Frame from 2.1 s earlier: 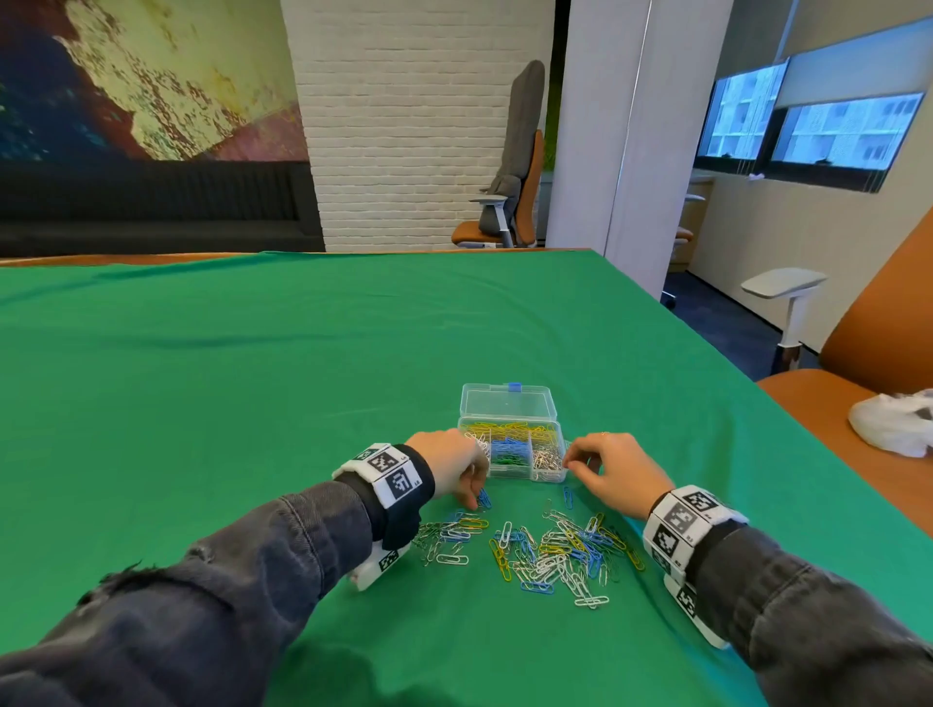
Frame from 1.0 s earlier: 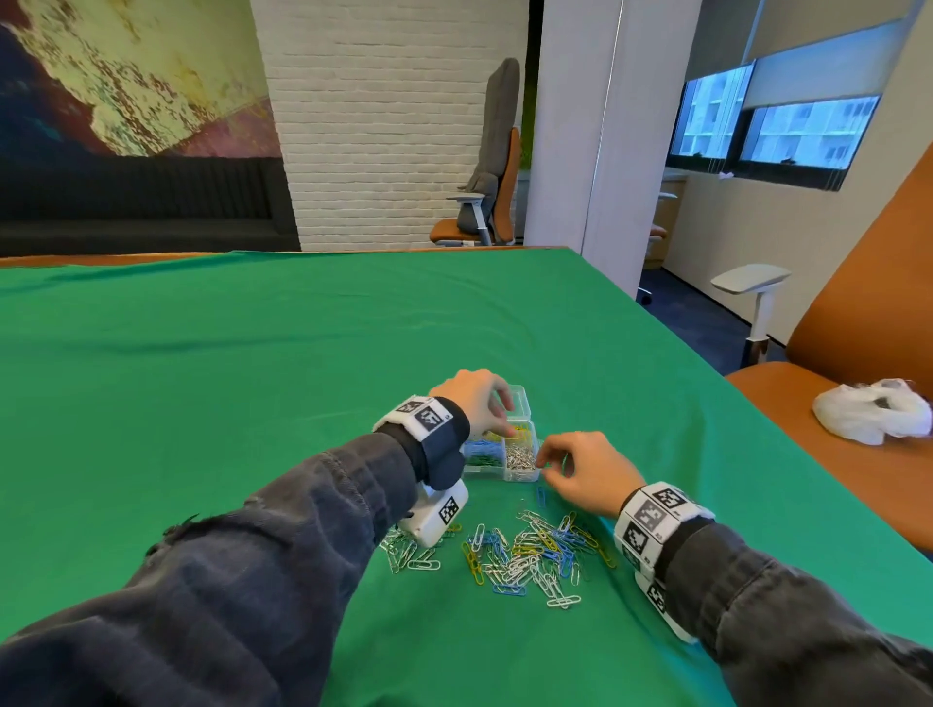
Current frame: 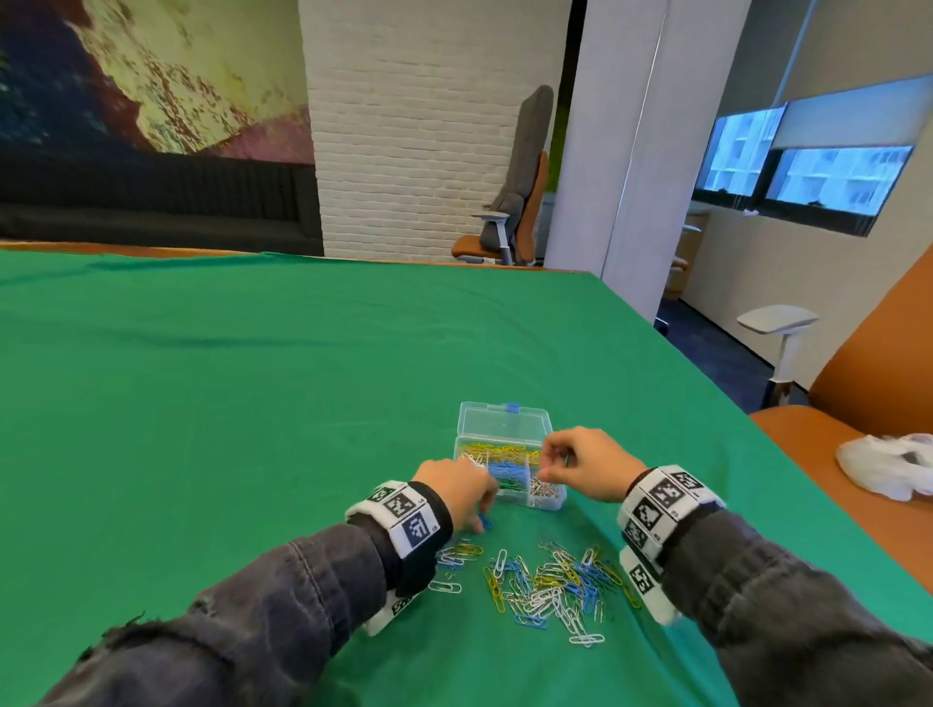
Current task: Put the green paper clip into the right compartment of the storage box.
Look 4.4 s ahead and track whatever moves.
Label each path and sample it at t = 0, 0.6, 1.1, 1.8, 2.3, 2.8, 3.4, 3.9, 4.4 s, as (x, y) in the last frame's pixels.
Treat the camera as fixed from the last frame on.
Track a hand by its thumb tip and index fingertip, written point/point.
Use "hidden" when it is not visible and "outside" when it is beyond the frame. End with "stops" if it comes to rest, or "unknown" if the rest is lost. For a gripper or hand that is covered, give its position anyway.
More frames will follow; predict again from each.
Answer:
blue paper clip: (485, 522) (487, 520) (487, 486) hidden hidden hidden hidden hidden hidden
blue paper clip: hidden hidden hidden hidden hidden hidden (502, 566) (512, 538) (517, 525)
left hand: (487, 524)/(484, 505) (477, 518)/(480, 512) (500, 472)/(487, 475) (432, 455)/(422, 454) (435, 518)/(433, 503) (457, 574)/(453, 552) (471, 531)/(469, 528) (465, 522)/(460, 520) (481, 573)/(476, 555)
right hand: (539, 476)/(545, 475) (499, 524)/(496, 512) (484, 501)/(499, 496) (465, 508)/(467, 494) (473, 520)/(476, 515) (531, 548)/(535, 540) (501, 575)/(510, 561) (509, 542)/(521, 547) (517, 516)/(524, 530)

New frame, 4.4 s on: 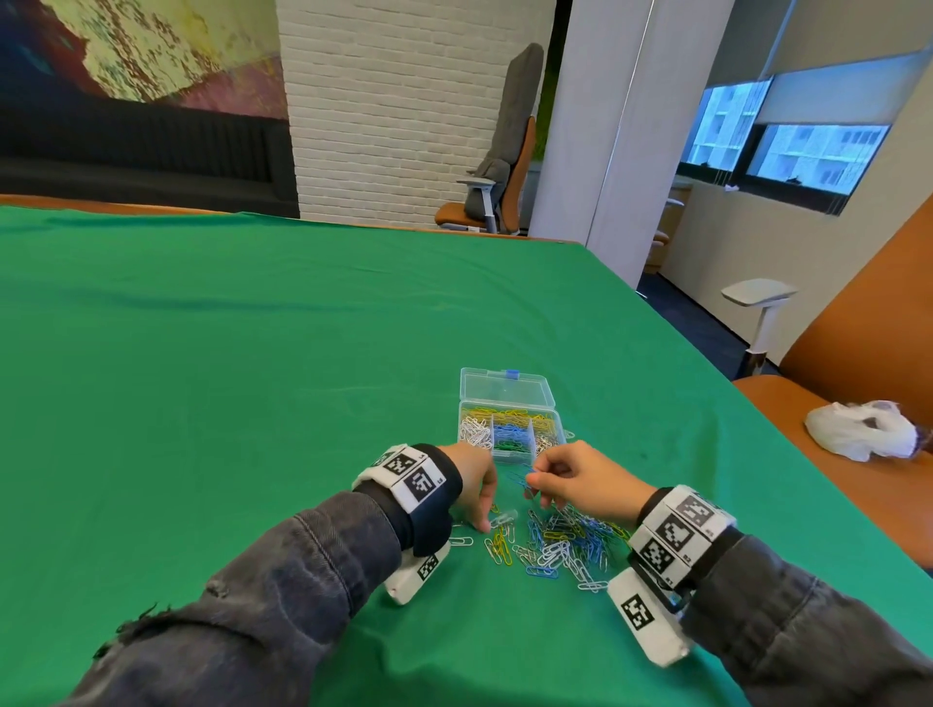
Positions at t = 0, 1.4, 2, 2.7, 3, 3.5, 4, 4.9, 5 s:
blue paper clip: (526, 484) (510, 428) (514, 424) hidden hidden hidden hidden hidden hidden
left hand: (492, 529)/(486, 513) (502, 433)/(495, 421) (486, 417)/(476, 418) (552, 540)/(548, 506) (537, 538)/(534, 525) (533, 519)/(532, 513) (540, 514)/(531, 499) (542, 552)/(533, 531) (538, 558)/(532, 538)
right hand: (526, 476)/(534, 489) (513, 435)/(518, 439) (517, 424)/(518, 421) (592, 560)/(598, 527) (592, 545)/(599, 528) (585, 511)/(585, 508) (591, 505)/(581, 503) (574, 520)/(585, 508) (572, 524)/(578, 515)

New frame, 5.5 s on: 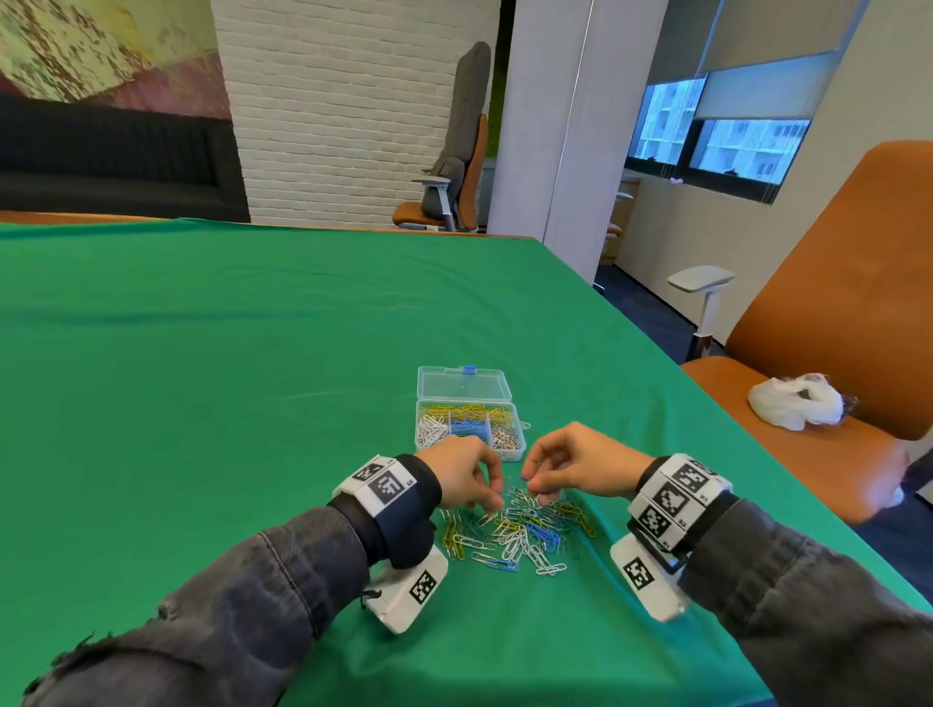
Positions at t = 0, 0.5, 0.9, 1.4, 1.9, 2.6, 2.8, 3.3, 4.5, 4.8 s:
small bunch of blue paper clips: (523, 484) (508, 486) (477, 448) (478, 418) hidden hidden hidden hidden hidden hidden
small bunch of blue paper clips: (544, 535) (544, 535) (544, 535) (544, 535) (538, 532) (522, 501) (514, 492) (482, 435) hidden hidden
left hand: (505, 503)/(500, 495) (506, 506)/(494, 486) (456, 446)/(457, 438) (458, 460)/(455, 451) (506, 575)/(503, 551) (512, 509)/(508, 493) (505, 504)/(502, 489) (461, 442)/(455, 431) (462, 425)/(455, 431) (514, 504)/(520, 502)
right hand: (528, 488)/(529, 481) (516, 489)/(510, 478) (490, 452)/(490, 447) (479, 415)/(479, 412) (540, 549)/(548, 530) (533, 510)/(527, 494) (525, 499)/(519, 487) (494, 444)/(493, 440) (559, 531)/(547, 519) (561, 554)/(560, 541)

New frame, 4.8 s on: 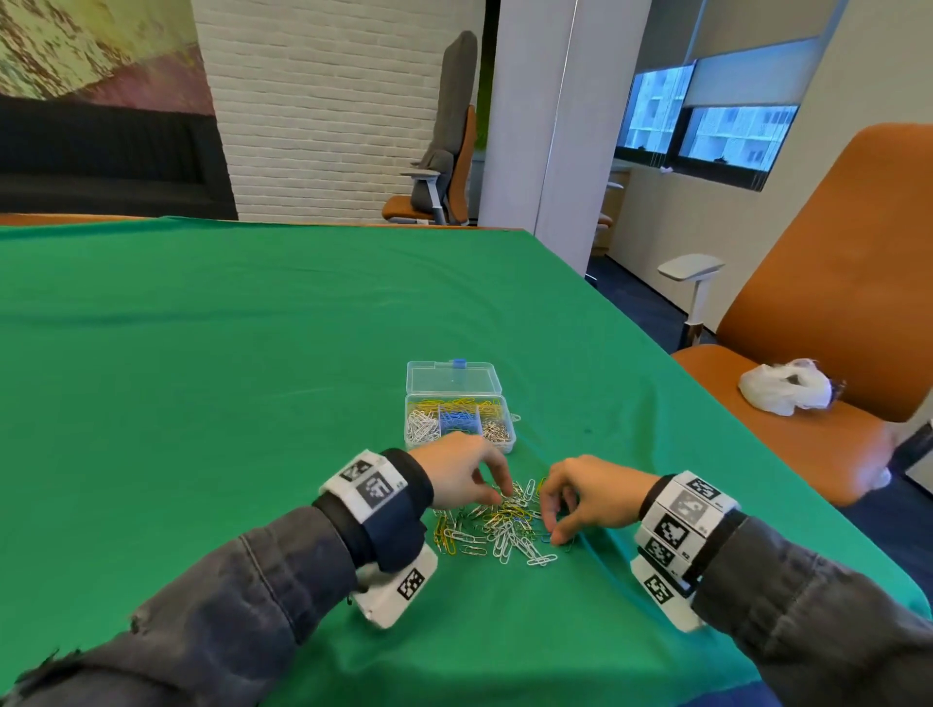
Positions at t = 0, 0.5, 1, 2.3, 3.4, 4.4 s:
blue paper clip: hidden (561, 529) (561, 529) (561, 529) (561, 529) (548, 508)
left hand: (503, 497)/(510, 494) (490, 498)/(499, 494) (509, 510)/(516, 505) (488, 478)/(488, 476) (512, 449)/(508, 460) (454, 390)/(445, 398)
right hand: (552, 544)/(551, 532) (545, 514)/(543, 499) (560, 476)/(557, 479) (542, 475)/(547, 472) (514, 480)/(527, 453) (546, 507)/(555, 504)

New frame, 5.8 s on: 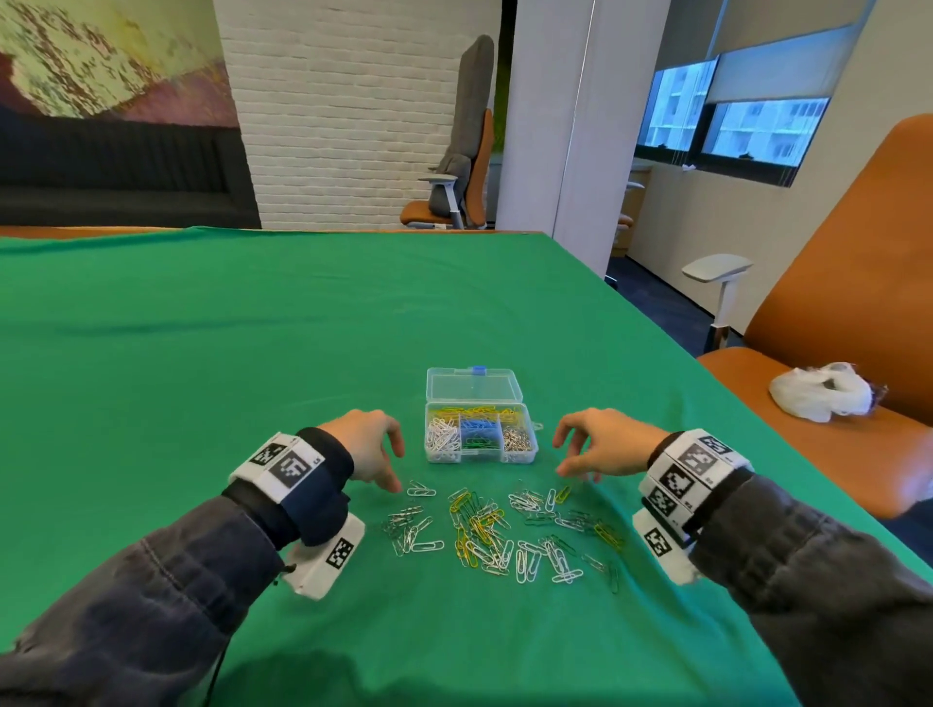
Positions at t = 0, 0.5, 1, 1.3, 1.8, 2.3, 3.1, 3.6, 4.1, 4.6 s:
left hand: (401, 490)/(400, 458) (447, 535)/(439, 507) (461, 562)/(449, 553) (437, 489)/(423, 476) (439, 484)/(433, 463) (459, 494)/(454, 469) (463, 527)/(453, 502) (467, 545)/(457, 528) (468, 514)/(463, 502) (451, 508)/(447, 495)
right hand: (555, 472)/(557, 451) (547, 521)/(556, 506) (556, 565)/(570, 558) (554, 538)/(571, 532) (550, 478)/(560, 476) (528, 479)/(523, 468) (527, 485)/(524, 483) (555, 454)/(553, 456) (548, 451)/(544, 455) (547, 455)/(542, 461)

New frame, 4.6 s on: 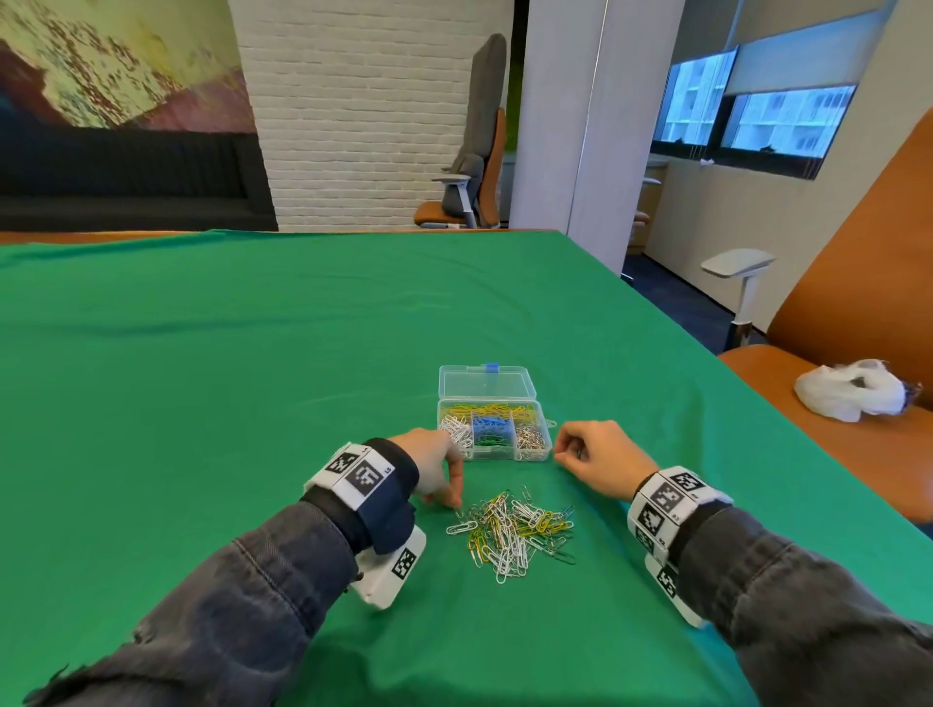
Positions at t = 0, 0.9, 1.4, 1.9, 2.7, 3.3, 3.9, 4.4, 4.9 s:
white paper clip: (456, 506) (462, 455) hidden hidden hidden hidden hidden hidden hidden
small bunch of white paper clips: hidden hidden hidden hidden hidden (516, 540) (517, 505) (518, 484) (516, 481)
left hand: (463, 504)/(458, 492) (467, 454)/(459, 455) (520, 541)/(512, 516) (520, 538)/(506, 526) (525, 518)/(511, 509) (526, 538)/(511, 520) (526, 501)/(515, 493) (521, 473)/(522, 478) (509, 453)/(507, 461)
right hand: (561, 452)/(556, 458) (558, 457)/(552, 464) (557, 457)/(553, 463) (556, 459)/(555, 466) (555, 462)/(554, 468) (554, 462)/(553, 468) (555, 462)/(553, 468) (548, 460)/(542, 465) (545, 479)/(533, 479)

